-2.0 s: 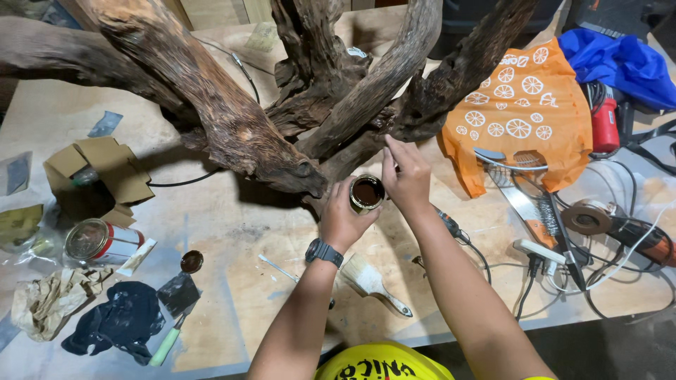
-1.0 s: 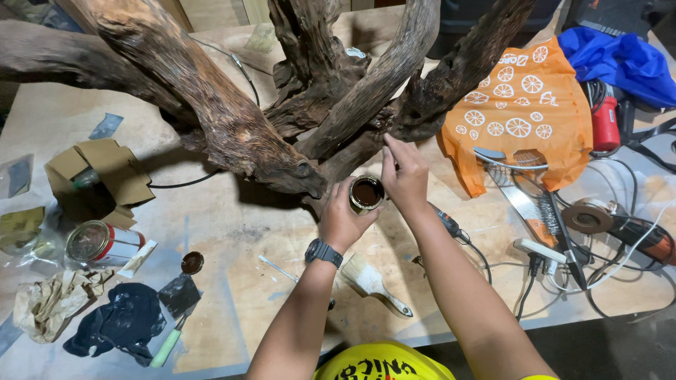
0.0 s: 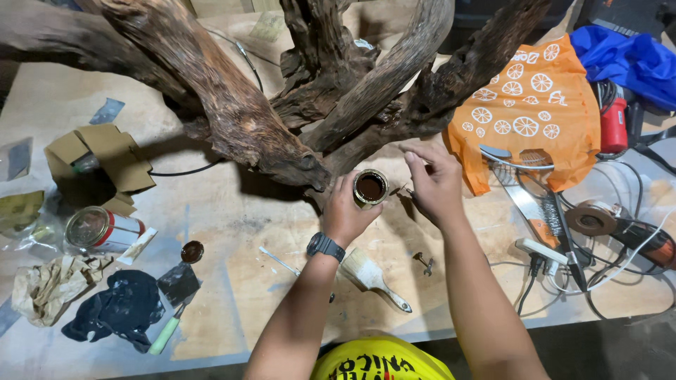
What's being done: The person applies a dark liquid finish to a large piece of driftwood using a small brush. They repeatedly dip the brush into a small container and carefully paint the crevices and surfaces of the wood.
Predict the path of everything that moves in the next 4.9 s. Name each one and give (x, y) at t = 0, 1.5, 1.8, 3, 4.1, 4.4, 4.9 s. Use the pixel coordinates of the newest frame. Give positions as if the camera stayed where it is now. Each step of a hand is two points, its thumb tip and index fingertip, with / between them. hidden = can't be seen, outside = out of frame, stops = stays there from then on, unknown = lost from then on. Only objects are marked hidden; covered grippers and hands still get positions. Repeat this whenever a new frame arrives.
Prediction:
thin small detail brush: (407, 154) (394, 174) (402, 168) (417, 127) (417, 124) stops
right hand: (407, 153)/(400, 143) (403, 172)/(398, 167) (420, 159)/(419, 163) (418, 126)/(420, 128) (417, 121)/(417, 121) (418, 123)/(417, 122) (421, 120)/(423, 122)

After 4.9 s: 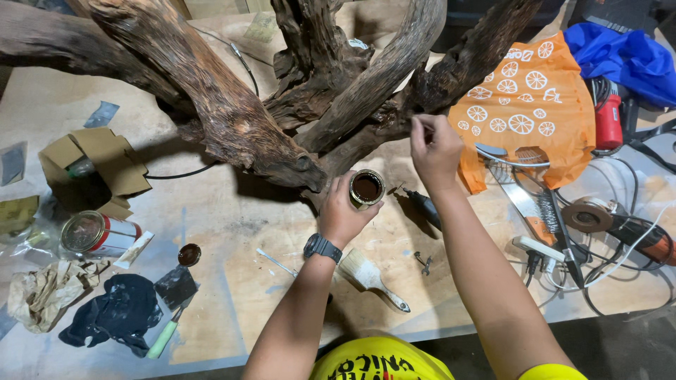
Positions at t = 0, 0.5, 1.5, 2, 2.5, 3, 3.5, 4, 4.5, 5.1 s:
thin small detail brush: (416, 119) (420, 119) (399, 132) (406, 143) (382, 182) (390, 175) (422, 148) (410, 137) (404, 141) (403, 143)
right hand: (417, 118)/(419, 121) (419, 118)/(421, 118) (402, 137)/(405, 146) (406, 141)/(412, 143) (387, 179)/(387, 174) (401, 170)/(402, 166) (422, 152)/(427, 147) (417, 143)/(416, 141) (411, 147)/(410, 146) (409, 152)/(407, 150)

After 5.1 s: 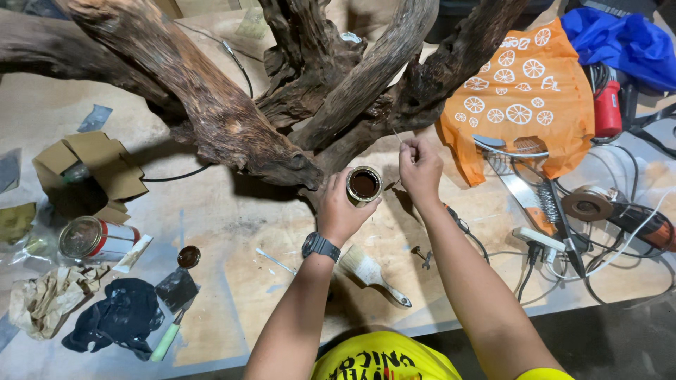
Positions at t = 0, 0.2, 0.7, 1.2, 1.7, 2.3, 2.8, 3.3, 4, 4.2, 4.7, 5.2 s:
thin small detail brush: (398, 137) (399, 134) (400, 138) (397, 139) (395, 139) (388, 143) (385, 137) (383, 141) (405, 134) (408, 130) (404, 133) (412, 122)
right hand: (405, 147)/(402, 144) (408, 145)/(406, 143) (406, 147)/(403, 145) (404, 149)/(402, 147) (400, 151)/(398, 148) (392, 153)/(390, 151) (391, 151)/(390, 148) (389, 152)/(388, 149) (407, 140)/(405, 137) (413, 136)/(411, 132) (409, 139)/(407, 137) (421, 129)/(419, 126)

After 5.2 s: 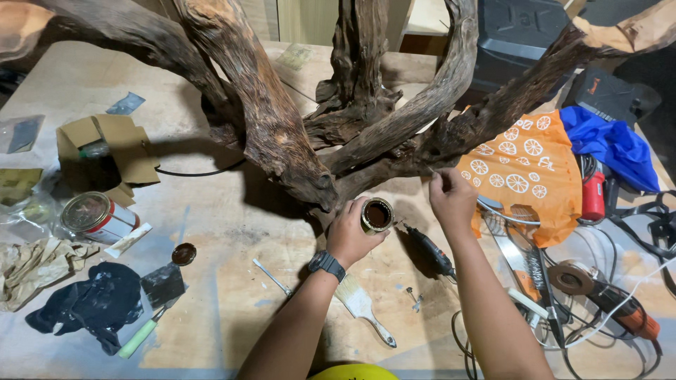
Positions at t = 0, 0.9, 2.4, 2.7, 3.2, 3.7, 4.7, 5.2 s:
thin small detail brush: (431, 170) (405, 177) (400, 211) (405, 216) (402, 219) (420, 196) (423, 169) (417, 179)
right hand: (438, 178)/(436, 175) (406, 182)/(406, 180) (406, 214)/(410, 213) (413, 218)/(415, 218) (413, 222)/(412, 225) (424, 198)/(420, 198) (427, 173)/(425, 170) (420, 183)/(418, 179)

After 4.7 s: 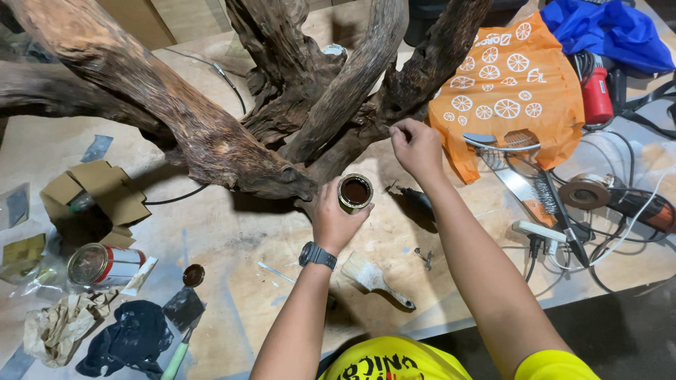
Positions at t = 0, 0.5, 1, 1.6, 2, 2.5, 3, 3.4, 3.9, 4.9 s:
thin small detail brush: (389, 128) (388, 140) (372, 159) (379, 152) (380, 150) (385, 149) (375, 153) (384, 149) (381, 146) (378, 149)
right hand: (394, 130)/(391, 128) (391, 143)/(388, 139) (371, 162)/(369, 159) (383, 155)/(378, 151) (384, 154)/(379, 150) (387, 152)/(382, 148) (379, 157)/(377, 155) (385, 152)/(382, 150) (382, 149)/(380, 145) (380, 154)/(377, 150)

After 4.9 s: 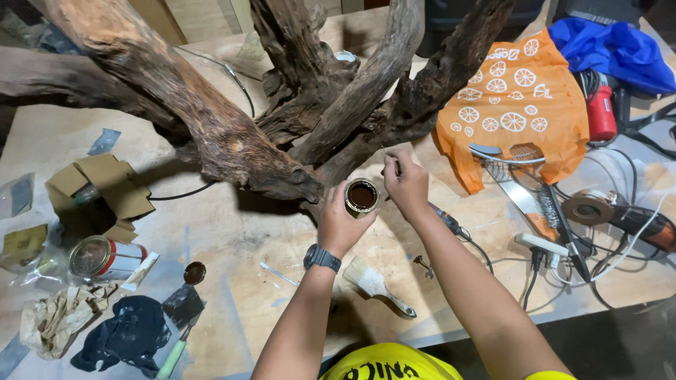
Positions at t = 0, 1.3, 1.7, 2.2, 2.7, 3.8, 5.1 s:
thin small detail brush: (387, 155) (379, 166) (381, 164) (382, 165) (383, 165) (402, 146) (377, 184)
right hand: (389, 160)/(386, 155) (380, 170)/(379, 167) (382, 167)/(380, 163) (384, 170)/(382, 165) (385, 170)/(384, 165) (403, 150)/(400, 145) (389, 183)/(387, 182)

